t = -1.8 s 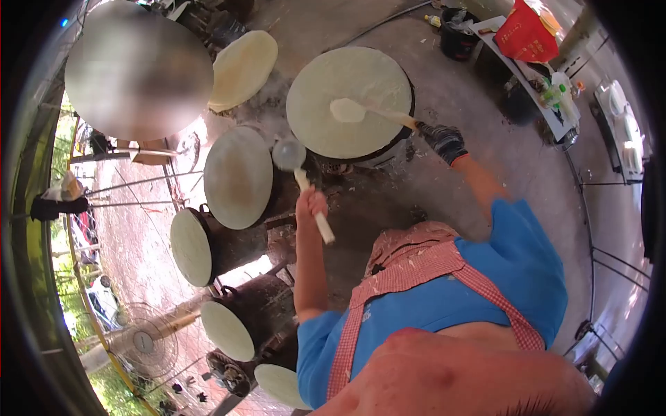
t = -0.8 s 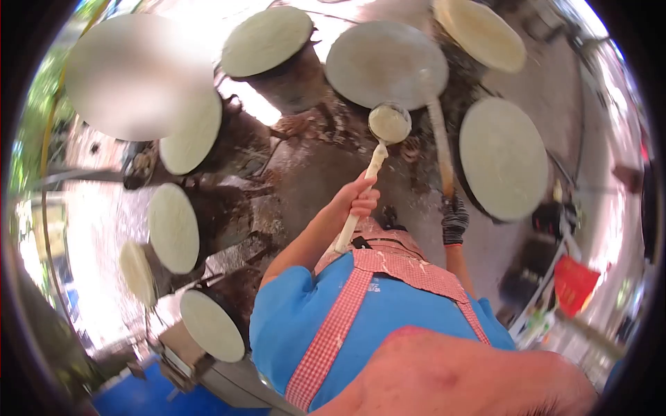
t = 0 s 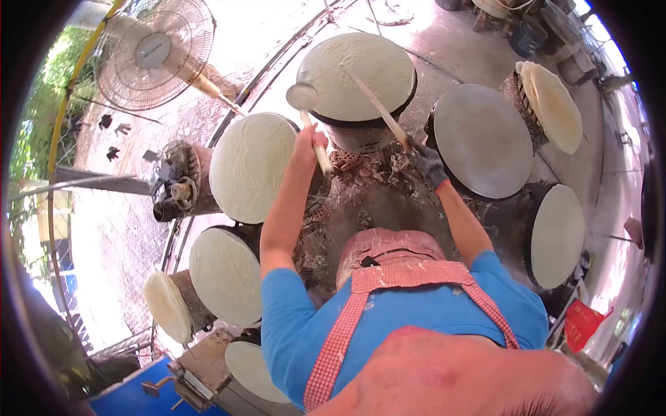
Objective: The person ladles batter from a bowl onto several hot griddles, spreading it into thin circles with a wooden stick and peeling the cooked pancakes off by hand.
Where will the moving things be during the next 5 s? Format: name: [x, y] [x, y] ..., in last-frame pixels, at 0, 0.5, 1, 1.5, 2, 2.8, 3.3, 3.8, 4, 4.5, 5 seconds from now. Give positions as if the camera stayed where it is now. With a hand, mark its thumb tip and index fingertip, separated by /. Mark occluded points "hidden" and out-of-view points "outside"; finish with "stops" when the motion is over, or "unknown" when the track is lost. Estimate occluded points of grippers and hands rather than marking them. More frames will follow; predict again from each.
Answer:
metal ladle with pale handle: [309, 125] [298, 100] [293, 105] [271, 143] [345, 276] [369, 390] outside [388, 396] [381, 392] outside outside
long flat wooden spreading stick: [379, 105] [340, 88] [332, 93] [331, 92] [340, 101] [314, 357] [324, 396] [361, 399] [359, 398] outside outside
left hand: [317, 125]/[315, 130] [306, 98]/[303, 101] [302, 105]/[298, 107] [271, 153]/[275, 161] [348, 279]/[352, 281] [374, 389]/[379, 391] [387, 415]/[385, 415] [386, 394]/[388, 396] [381, 389]/[383, 390] outside outside
right hand: [408, 154]/[408, 145] [372, 111]/[373, 104] [364, 119]/[365, 111] [367, 119]/[367, 108] [377, 117]/[374, 112] [335, 329]/[331, 320] [318, 384]/[311, 378] [356, 395]/[351, 391] [356, 393]/[352, 387] outside [354, 404]/[351, 400]

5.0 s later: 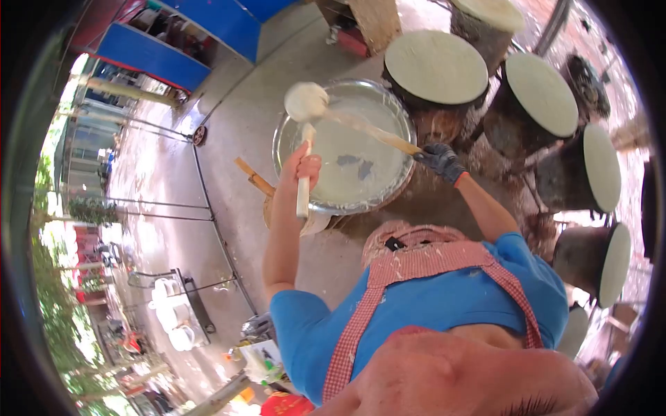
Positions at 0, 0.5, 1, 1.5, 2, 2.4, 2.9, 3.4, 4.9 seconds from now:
metal ladle with pale handle: [307, 138] [422, 128] [565, 286] [570, 357] [599, 356] [587, 295] [586, 294] [583, 285] [564, 244]
long flat wooden spreading stick: [373, 131] [463, 178] [522, 317] [549, 381] [545, 382] [553, 373] [565, 352] [554, 383] [548, 346]
left hand: [302, 142]/[307, 138] [412, 127]/[426, 133] [566, 279]/[565, 290] [564, 357]/[570, 356] [591, 349]/[601, 354] [580, 289]/[586, 292] [580, 286]/[588, 290] [574, 285]/[583, 281] [556, 250]/[563, 239]
right hand: [419, 156]/[422, 154] [482, 232]/[486, 235] [484, 351]/[482, 356] [519, 384]/[523, 388] [536, 373]/[532, 376] [547, 362]/[543, 363] [543, 362]/[540, 362] [539, 385]/[537, 382] [523, 384]/[525, 380]

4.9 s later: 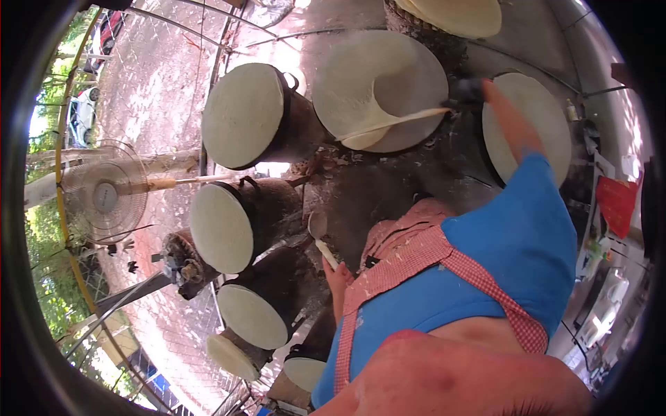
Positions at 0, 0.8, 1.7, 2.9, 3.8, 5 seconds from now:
metal ladle with pale handle: [327, 253] [311, 268] [316, 252] [322, 244] [348, 151] [408, 65]
long flat wooden spreading stick: [395, 122] [394, 150] [403, 144] [396, 118] [435, 129] [450, 77]
left hand: [342, 263]/[323, 254] [320, 279]/[318, 271] [327, 268]/[324, 257] [326, 253]/[325, 265] [365, 156]/[355, 151] [412, 61]/[411, 69]
right hand: [455, 104]/[447, 102] [414, 195]/[415, 187] [435, 171]/[435, 163] [426, 154]/[426, 147] [456, 175]/[454, 161] [471, 127]/[470, 121]

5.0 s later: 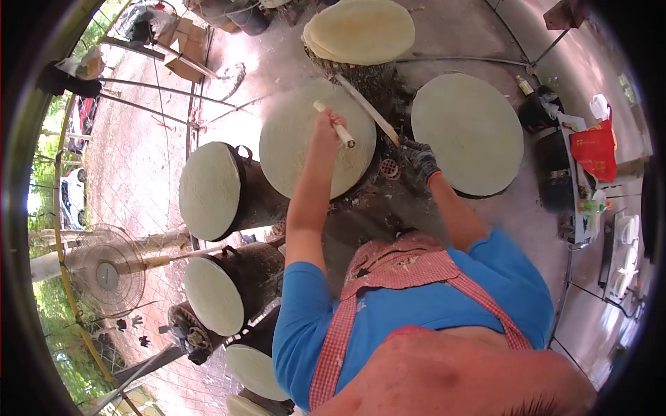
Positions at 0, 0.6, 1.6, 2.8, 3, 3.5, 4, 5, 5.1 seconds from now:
metal ladle with pale handle: [326, 113] [294, 141] [318, 391] [310, 413] outside [325, 387] [291, 348] [283, 354] [278, 353]
long flat wooden spreading stick: [369, 109] [361, 98] [266, 335] [287, 395] [266, 383] [268, 337] [259, 284] [194, 333] [170, 325]
left hand: [329, 108]/[329, 117] [295, 148]/[301, 147] [321, 391]/[327, 392] [312, 410]/[319, 409] outside [338, 391]/[335, 387] [300, 354]/[294, 348] [289, 358]/[292, 362] [286, 358]/[283, 354]
right hand: [402, 148]/[401, 143] [402, 135]/[401, 130] [284, 312]/[279, 307] [284, 372]/[280, 373] [274, 368]/[270, 365] [289, 322]/[284, 316] [282, 263]/[271, 255] [192, 299]/[189, 296] [176, 295]/[173, 291]

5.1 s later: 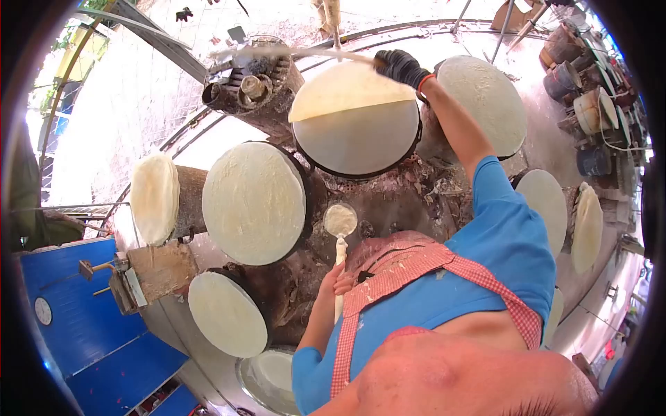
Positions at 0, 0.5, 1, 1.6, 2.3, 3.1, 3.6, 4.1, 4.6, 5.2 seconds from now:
metal ladle with pale handle: [341, 250] [337, 235] [368, 230] [405, 224] [521, 235] [393, 300] [338, 385] [311, 394] [294, 384] outside
long flat wooden spreading stick: [302, 52] hidden hidden hidden [595, 282] [469, 141] [299, 318] [285, 379] [281, 375] outside
large thin round pancake: [349, 92] [357, 26] [453, 56] [540, 111] [586, 230] stops
left hand: [339, 263]/[346, 258] [335, 246]/[331, 260] unknown
right hand: [377, 68]/[379, 61] outside unknown

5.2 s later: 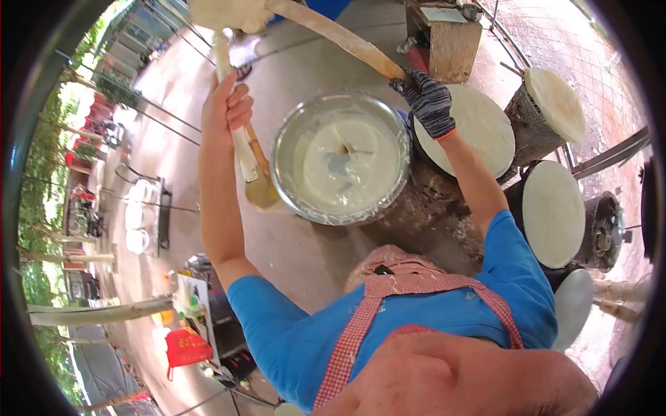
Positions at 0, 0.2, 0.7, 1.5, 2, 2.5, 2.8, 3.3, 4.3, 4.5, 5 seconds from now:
metal ladle with pale handle: [225, 73] [244, 102] [453, 208] [577, 304] [603, 290] [552, 275] [556, 284] [548, 283] [521, 288] [517, 285] [507, 285]
long flat wooden spreading stick: [335, 36] [336, 84] [474, 225] [560, 354] [572, 334] [571, 332] [572, 324] [576, 342] [556, 312] [579, 300] [563, 310]
left hand: [239, 77]/[239, 75] [256, 121]/[254, 124] [440, 214]/[448, 221] [570, 312]/[580, 302] [589, 296]/[602, 287] [539, 277]/[552, 273] [544, 287]/[557, 280] [536, 296]/[547, 277] [509, 306]/[516, 286] [506, 305]/[513, 285] [496, 305]/[501, 283]
right hand: [394, 92]/[403, 80] [393, 148]/[395, 138] [474, 293]/[478, 285] [531, 372]/[537, 370] [555, 343]/[553, 344] [549, 345]/[550, 345] [550, 343]/[551, 343] [563, 352]/[560, 350] [545, 352]/[547, 348] [562, 342]/[564, 337] [561, 348]/[560, 348]

